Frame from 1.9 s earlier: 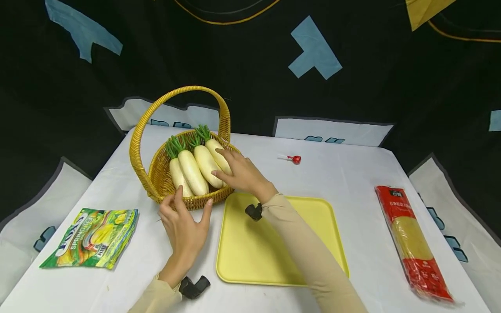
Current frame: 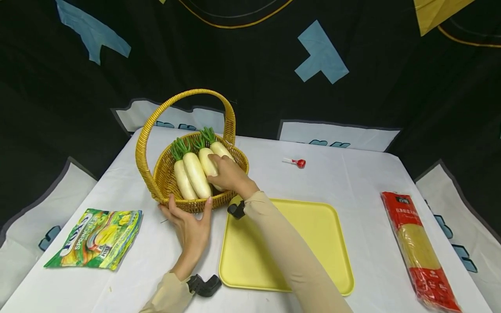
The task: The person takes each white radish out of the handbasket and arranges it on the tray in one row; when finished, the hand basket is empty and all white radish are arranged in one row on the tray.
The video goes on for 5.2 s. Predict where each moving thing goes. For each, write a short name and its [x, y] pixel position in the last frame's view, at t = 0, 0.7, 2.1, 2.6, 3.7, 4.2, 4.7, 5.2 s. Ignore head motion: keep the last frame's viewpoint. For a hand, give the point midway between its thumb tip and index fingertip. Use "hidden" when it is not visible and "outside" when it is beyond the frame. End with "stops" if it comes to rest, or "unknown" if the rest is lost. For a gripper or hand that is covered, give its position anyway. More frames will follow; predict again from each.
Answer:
white radish with green leaves: [208, 164] [212, 166] [252, 176] [266, 215] [238, 242] [241, 243] stops
right hand: [204, 165] [207, 163] [250, 174] [263, 210] [232, 237] [235, 233] [245, 212] [245, 167]

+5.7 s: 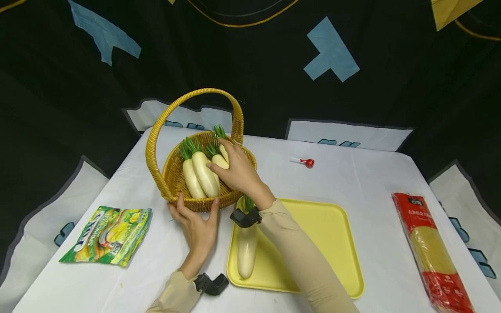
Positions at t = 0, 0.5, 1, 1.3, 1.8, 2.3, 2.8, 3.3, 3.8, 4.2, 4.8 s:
white radish with green leaves: [204, 174] [203, 173] [204, 173] [204, 173] [204, 173] [205, 170] [214, 165] [247, 175] [270, 208] [268, 230] [265, 242]
right hand: [209, 151] [198, 163] [197, 169] [196, 170] [197, 169] [200, 165] [208, 158] [243, 168] [266, 200] [262, 221] [260, 231]

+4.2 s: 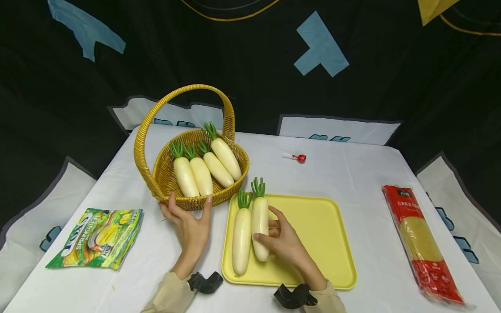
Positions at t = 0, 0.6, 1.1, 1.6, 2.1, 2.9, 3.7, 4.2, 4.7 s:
white radish with green leaves: [261, 228] [258, 240] [258, 240] [251, 246] stops
white radish with green leaves: [202, 177] [202, 177] [202, 177] [202, 177] [202, 177] [202, 177] [202, 177] [196, 167] [200, 169]
right hand: [256, 218] [253, 228] [257, 221] [259, 204] [253, 169] [193, 151] [170, 166] [173, 171] [173, 174]

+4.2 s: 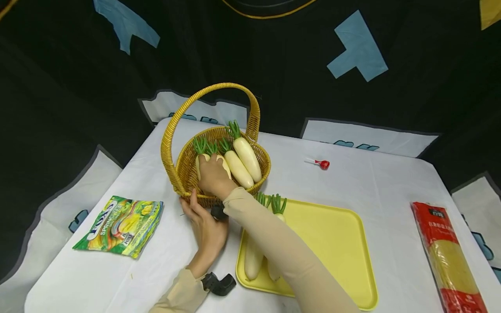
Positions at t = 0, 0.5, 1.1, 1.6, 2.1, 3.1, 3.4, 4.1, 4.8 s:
white radish with green leaves: [224, 169] [227, 171] [228, 171] [224, 170] [234, 170] [263, 169] [288, 187] [316, 237] [314, 250]
right hand: [195, 167] [195, 170] [195, 170] [197, 167] [199, 163] [246, 157] [270, 174] [296, 221] [291, 232]

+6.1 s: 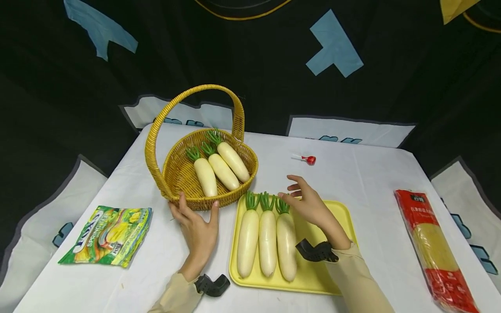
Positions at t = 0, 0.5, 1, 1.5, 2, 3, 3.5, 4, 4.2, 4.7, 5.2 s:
right hand: [276, 184] [252, 160] [221, 151] [200, 162] [197, 167] [194, 177] [195, 177] [195, 179] [195, 178] [193, 177] [196, 171]

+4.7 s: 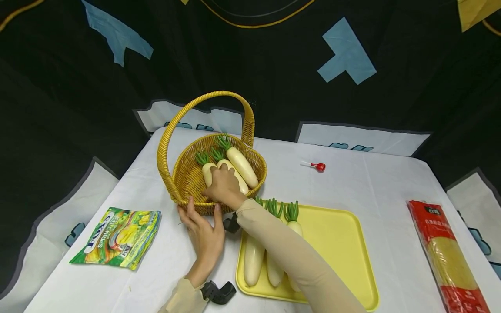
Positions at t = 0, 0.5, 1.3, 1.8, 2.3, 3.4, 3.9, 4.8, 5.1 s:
white radish with green leaves: [211, 177] [212, 180] [231, 175] [292, 190] [322, 219] [322, 254] [323, 261] stops
right hand: [202, 180] [205, 175] [226, 168] [285, 184] [313, 213] [309, 236] [309, 231] [263, 172] [236, 165]

